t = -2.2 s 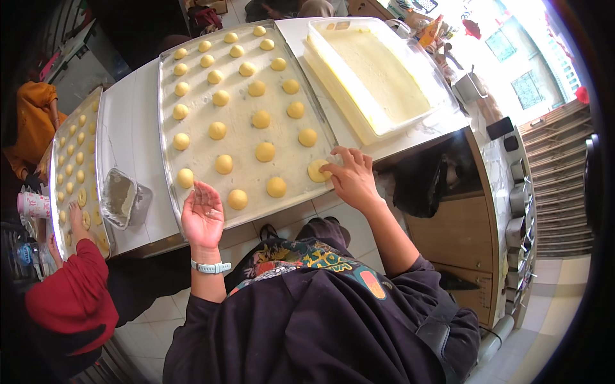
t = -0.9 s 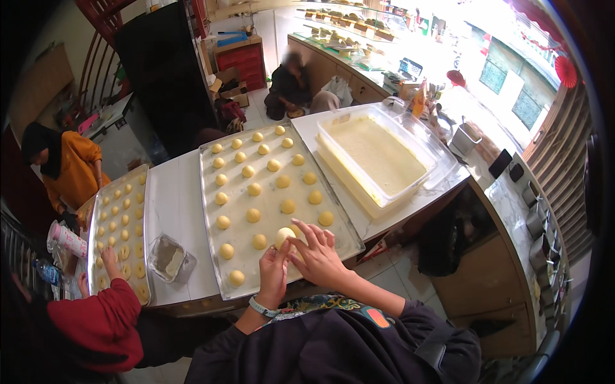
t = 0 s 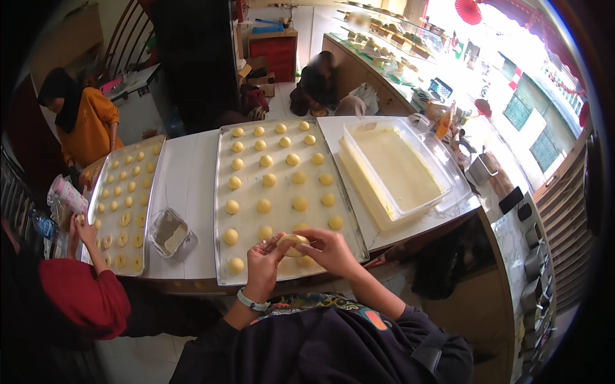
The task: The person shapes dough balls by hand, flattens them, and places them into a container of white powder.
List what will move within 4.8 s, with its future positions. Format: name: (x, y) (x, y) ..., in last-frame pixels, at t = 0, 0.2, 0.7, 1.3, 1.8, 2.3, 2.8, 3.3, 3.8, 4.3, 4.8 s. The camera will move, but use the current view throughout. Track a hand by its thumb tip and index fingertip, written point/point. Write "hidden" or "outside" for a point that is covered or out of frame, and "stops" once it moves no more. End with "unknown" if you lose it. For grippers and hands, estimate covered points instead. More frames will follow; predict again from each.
yellow dough piece: (293, 243) (301, 242) (304, 248) (301, 251) (300, 253) (297, 260) (289, 257) (294, 250) (292, 247) (303, 247) (339, 228)
left hand: (288, 243)/(285, 235) (294, 246)/(296, 240) (294, 243)/(297, 239) (287, 244)/(293, 243) (288, 245)/(293, 244) (291, 250)/(294, 252) (281, 245)/(286, 247) (283, 241)/(288, 241) (285, 241)/(287, 241) (297, 239)/(301, 239) (338, 219)/(340, 217)
right hand: (300, 246)/(297, 234) (303, 245)/(300, 234) (309, 246)/(304, 237) (304, 246)/(300, 235) (310, 249)/(306, 240) (300, 256)/(295, 244) (292, 250)/(288, 240) (304, 248)/(301, 238) (296, 248)/(291, 234) (308, 242)/(304, 230) (344, 225)/(338, 215)

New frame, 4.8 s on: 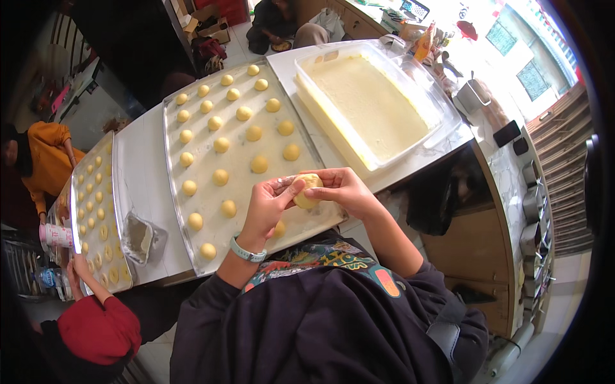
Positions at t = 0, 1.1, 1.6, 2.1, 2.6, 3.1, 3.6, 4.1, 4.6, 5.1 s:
yellow dough piece: (307, 190) (301, 86) (303, 85) (304, 85) (316, 71) hidden hidden hidden hidden hidden
left hand: (302, 183)/(305, 177) (229, 237)/(228, 229) (231, 233)/(230, 224) (228, 234)/(227, 225) (227, 224)/(229, 219) (179, 295)/(181, 288) (173, 328)/(174, 321) (180, 267)/(189, 255) (247, 236)/(268, 218) (260, 257)/(283, 233)
right hand: (310, 191)/(303, 176) (302, 86)/(296, 81) (319, 79)/(306, 78) (319, 84)/(306, 85) (319, 51)/(303, 51) (149, 214)/(141, 226) (162, 234)/(162, 233) (179, 235)/(172, 227) (277, 235)/(266, 229) (300, 259)/(284, 250)

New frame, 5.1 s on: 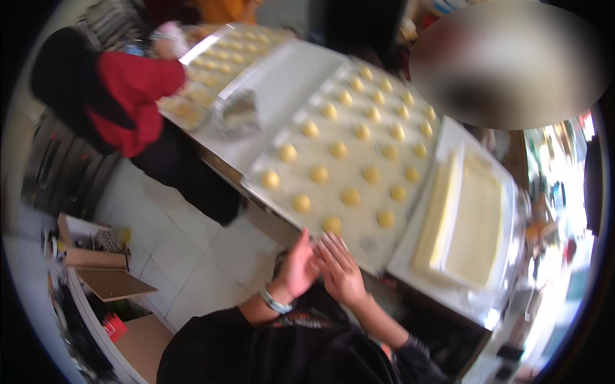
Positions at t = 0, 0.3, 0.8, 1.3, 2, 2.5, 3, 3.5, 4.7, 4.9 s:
yellow dough piece: (332, 226) (332, 226) (330, 225) (326, 226) (329, 227) (329, 225) (333, 226) (332, 225) (338, 235) (342, 236)
left hand: (300, 227)/(333, 234) (302, 230)/(341, 242) (233, 209)/(263, 202) (237, 227)/(257, 219) (235, 239)/(253, 230) (242, 238)/(259, 231) (243, 242)/(258, 236) unknown
right hand: (320, 262)/(321, 243) (317, 272)/(331, 241) (316, 257)/(327, 222) (316, 248)/(329, 209) (319, 249)/(329, 208) (316, 246)/(329, 208) (352, 237)/(343, 227) (344, 235)/(338, 229) (341, 255)/(347, 240) (349, 255)/(356, 237)

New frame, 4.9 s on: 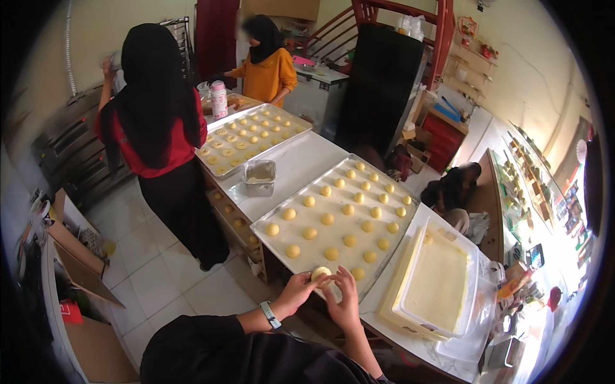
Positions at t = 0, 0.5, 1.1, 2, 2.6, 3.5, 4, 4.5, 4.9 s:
yellow dough piece: (321, 275) (327, 287) (337, 297) (337, 298) (332, 296) (323, 295) (324, 297) (330, 297) (322, 300)
left hand: (323, 276)/(327, 278) (325, 283)/(324, 275) (334, 287)/(337, 284) (335, 288)/(337, 288) (330, 288)/(332, 286) (320, 281)/(319, 286) (323, 285)/(322, 290) (327, 289)/(330, 287) (322, 291)/(323, 291)
right hand: (324, 289)/(332, 275) (337, 287)/(339, 279) (344, 298)/(346, 288) (347, 296)/(348, 288) (343, 296)/(345, 289) (333, 296)/(332, 287) (330, 297)/(330, 287) (339, 298)/(340, 286) (327, 298)/(329, 285)

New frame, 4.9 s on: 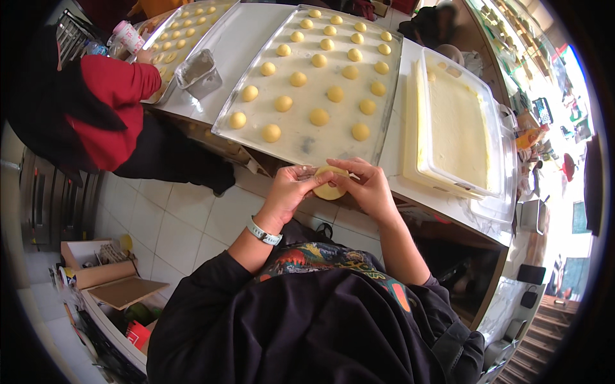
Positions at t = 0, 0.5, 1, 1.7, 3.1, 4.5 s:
yellow dough piece: (330, 182) (315, 164) (303, 133) (338, 130) (436, 86) (443, 76)
left hand: (325, 171)/(327, 170) (309, 150)/(311, 153) (288, 111)/(294, 114) (297, 89)/(329, 100) (309, 98)/(326, 95) (216, 103)/(232, 98)
right hand: (335, 178)/(332, 161) (317, 155)/(320, 142) (303, 125)/(313, 115) (338, 118)/(341, 113) (440, 95)/(441, 81) (305, 144)/(304, 118)

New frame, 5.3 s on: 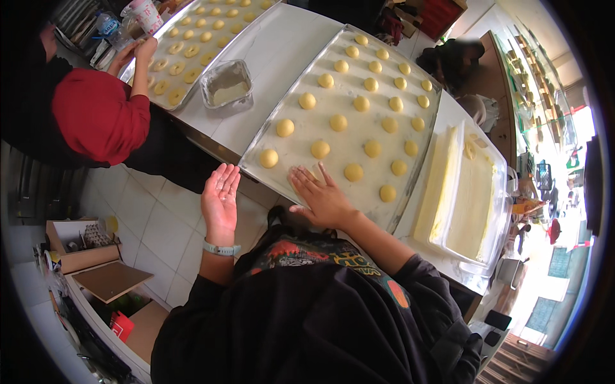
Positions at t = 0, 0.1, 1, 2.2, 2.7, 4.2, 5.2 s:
yellow dough piece: (301, 182) (301, 182) (303, 182) (346, 176) (354, 182) (374, 195) (379, 200)
left hand: (212, 172)/(225, 165) (212, 173)/(224, 165) (229, 182)/(240, 177) (346, 181)/(348, 175) (351, 181)/(353, 169) (373, 179)/(375, 179) (378, 187)/(380, 187)

